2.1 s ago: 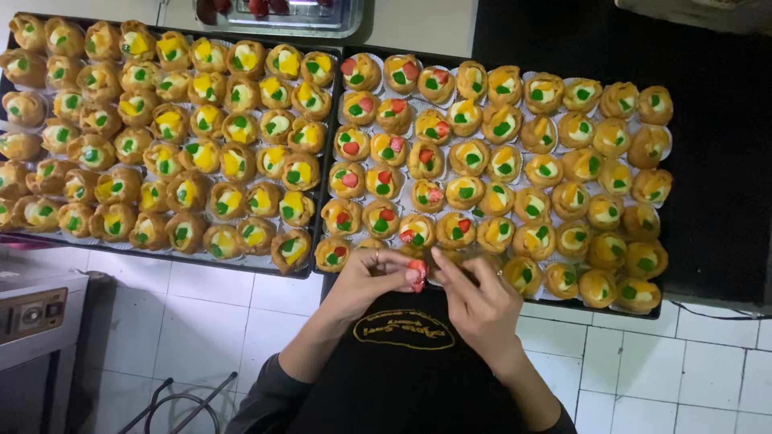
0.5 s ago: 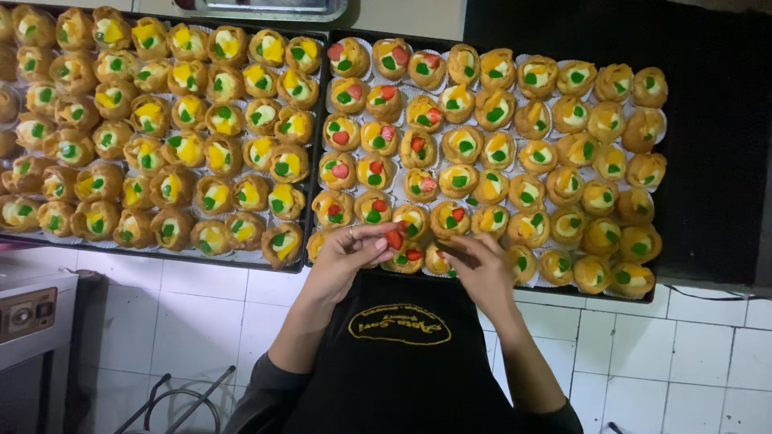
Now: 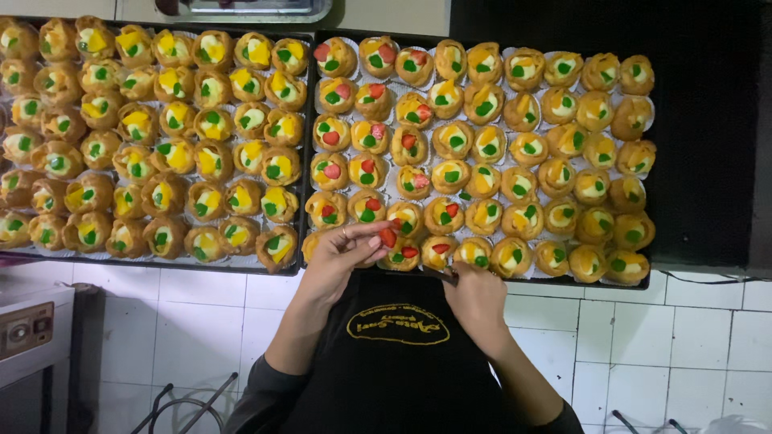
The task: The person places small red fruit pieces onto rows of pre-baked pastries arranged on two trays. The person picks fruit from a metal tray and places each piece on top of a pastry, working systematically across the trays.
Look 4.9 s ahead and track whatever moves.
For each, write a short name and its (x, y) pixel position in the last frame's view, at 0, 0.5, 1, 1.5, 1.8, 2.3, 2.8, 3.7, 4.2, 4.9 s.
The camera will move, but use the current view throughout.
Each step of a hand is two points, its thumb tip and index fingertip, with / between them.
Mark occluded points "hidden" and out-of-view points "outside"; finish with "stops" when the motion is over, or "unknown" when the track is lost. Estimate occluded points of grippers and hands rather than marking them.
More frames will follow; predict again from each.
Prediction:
small dark knife: (437, 274) (437, 265) (436, 263) (447, 273) (450, 265) (446, 262) (443, 260) (411, 276) (436, 272) (437, 265)
partly cut strawberry: (387, 237) (381, 238) (370, 237) (347, 238) (351, 242) (353, 244) (376, 255) (410, 262) (423, 258) (435, 258)
left hand: (377, 242)/(383, 225) (372, 243)/(378, 225) (359, 239)/(368, 222) (335, 239)/(346, 224) (339, 243)/(353, 229) (341, 243)/(355, 231) (368, 257)/(379, 242) (402, 267)/(413, 249) (414, 263)/(421, 244) (425, 267)/(433, 249)
right hand: (444, 278)/(456, 273) (443, 275)/(456, 271) (439, 271)/(451, 274) (455, 274)/(459, 270) (447, 268)/(449, 269) (446, 270)/(450, 269) (435, 276)/(416, 280) (424, 287)/(420, 256) (441, 281)/(441, 248) (447, 274)/(444, 239)

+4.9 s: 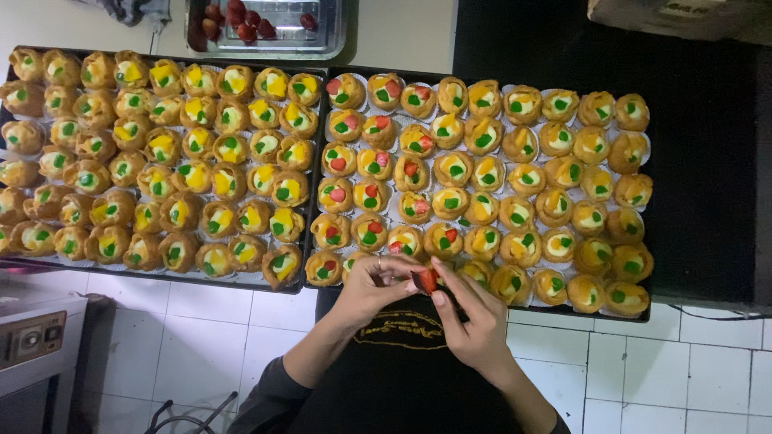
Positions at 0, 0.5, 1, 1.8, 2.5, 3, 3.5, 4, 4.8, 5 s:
small dark knife: (427, 286) (411, 277) (380, 268) (431, 213) (461, 180) (467, 181) (402, 248) (397, 252) (395, 257) (394, 258)
partly cut strawberry: (426, 280) (418, 282) (385, 278) (355, 265) (369, 245) (384, 240) (393, 232) (390, 237) (390, 243) (390, 243)
left hand: (417, 288)/(425, 271) (406, 293)/(413, 278) (383, 288)/(388, 275) (350, 272)/(353, 265) (361, 242)/(370, 232) (375, 242)/(381, 228) (386, 240)/(391, 228) (382, 245)/(386, 231) stops
right hand: (436, 295)/(435, 261) (429, 291)/(427, 269) (399, 285)/(390, 268) (354, 277)/(359, 265) (456, 193)/(461, 182) (458, 186)/(469, 175) (410, 259)/(406, 232) (408, 262)/(402, 235) (406, 268)/(402, 240) (405, 269)/(403, 239)

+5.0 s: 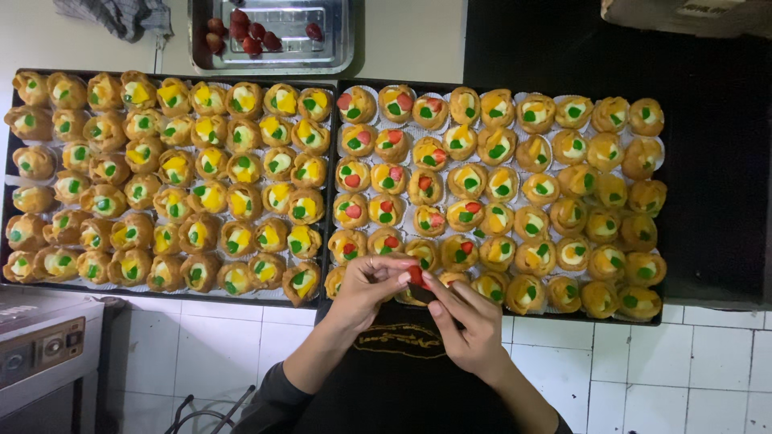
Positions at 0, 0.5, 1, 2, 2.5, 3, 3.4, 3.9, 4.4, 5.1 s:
small dark knife: (422, 293) (421, 296) (419, 297) (424, 291) (422, 290) (419, 291) (423, 288) (419, 277) hidden hidden
partly cut strawberry: (416, 276) (416, 279) (420, 285) (422, 281) (424, 283) (426, 287) (424, 289) (417, 287) (423, 273) (404, 262)
left hand: (409, 280)/(412, 267) (409, 284)/(410, 269) (415, 290)/(416, 277) (416, 289)/(418, 270) (415, 292)/(416, 280) (418, 297)/(415, 284) (416, 298)/(414, 285) (420, 296)/(414, 284) (427, 281)/(424, 268) (408, 265)/(404, 250)
right hand: (433, 304)/(430, 274) (433, 306)/(427, 275) (432, 308)/(426, 276) (439, 302)/(437, 272) (436, 300)/(432, 270) (436, 301)/(435, 271) (440, 302)/(435, 275) (448, 290)/(427, 280) (427, 276)/(433, 261) (478, 177)/(484, 168)

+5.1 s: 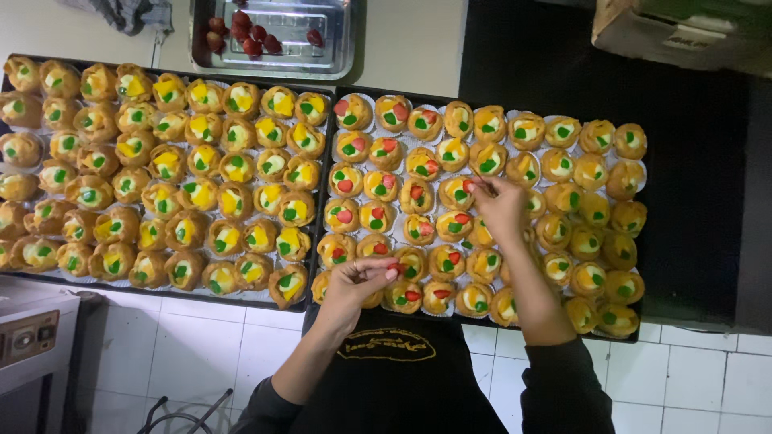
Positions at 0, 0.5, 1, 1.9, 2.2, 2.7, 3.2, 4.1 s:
small dark knife: hidden (470, 175) (471, 165) (474, 146) (477, 182) (483, 249) (488, 265) hidden
partly cut strawberry: (394, 270) (394, 269) (392, 265) (456, 154) stops
red strawberry: (273, 46) (273, 46) (273, 46) (273, 46) (273, 46) hidden hidden (390, 277)
left hand: (398, 274)/(395, 259) (392, 272)/(390, 256) (395, 266)/(388, 256) (381, 253)/(378, 243) (362, 207)/(359, 199) (271, 46)/(279, 39) (266, 48)/(247, 36) (383, 285)/(390, 265)
right hand: (470, 190)/(476, 182) (466, 183)/(472, 176) (393, 273)/(397, 262) (456, 157)/(461, 154) (458, 147)/(474, 139) (472, 245)/(474, 238) (479, 265)/(483, 252) (411, 304)/(402, 277)

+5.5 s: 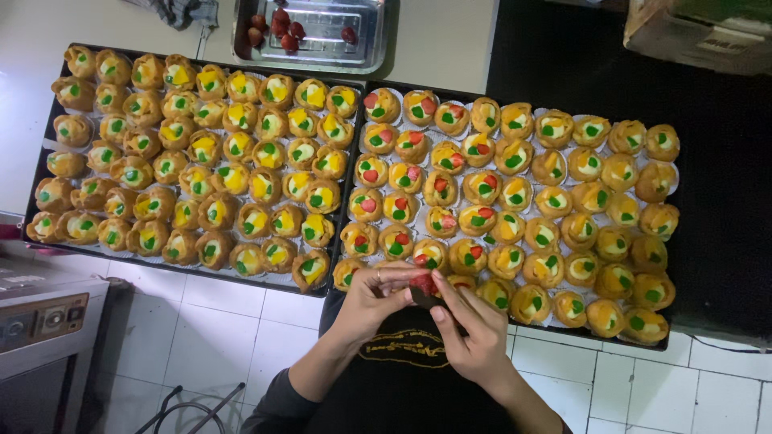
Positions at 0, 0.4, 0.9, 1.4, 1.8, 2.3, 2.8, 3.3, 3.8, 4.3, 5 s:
small dark knife: (423, 298) (423, 294) (421, 286) (419, 277) (450, 211) (478, 150) (499, 105) (506, 99) (478, 164) (435, 266) (431, 265)
red strawberry: (423, 285) (422, 293) (424, 288) (415, 280) (421, 264) (418, 250) (403, 244) (400, 239) (416, 220) (437, 232) (441, 241)
left hand: (414, 293)/(425, 273) (417, 297)/(426, 276) (419, 295)/(429, 280) (424, 297)/(429, 282) (420, 284)/(427, 266) (419, 265)/(421, 247) (403, 263)/(407, 246) (391, 259)/(401, 241) (408, 247)/(413, 227) (420, 260)/(429, 240) (423, 264)/(433, 248)
right hand: (435, 308)/(437, 275) (441, 307)/(440, 277) (436, 297)/(432, 276) (445, 289)/(425, 279) (428, 306)/(444, 266) (465, 230)/(465, 222) (498, 109)/(498, 104) (496, 103)/(502, 89) (449, 260)/(438, 234) (444, 277)/(448, 242) (444, 277)/(449, 243)

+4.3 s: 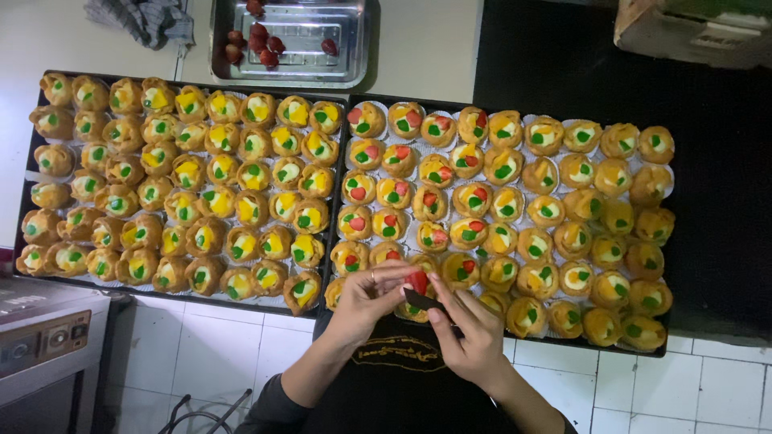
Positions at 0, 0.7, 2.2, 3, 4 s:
small dark knife: (422, 300) (418, 301) (419, 308) (426, 311) (473, 271)
red strawberry: (417, 282) (420, 294) (426, 312) (439, 315) (438, 292)
left hand: (408, 291)/(417, 270) (410, 298)/(421, 281) (428, 325)/(436, 299) (441, 332)/(449, 307) (446, 301)/(449, 289)
right hand: (432, 311)/(434, 275) (432, 312)/(436, 277) (441, 320)/(433, 303) (448, 322)/(451, 289) (453, 286)/(452, 284)

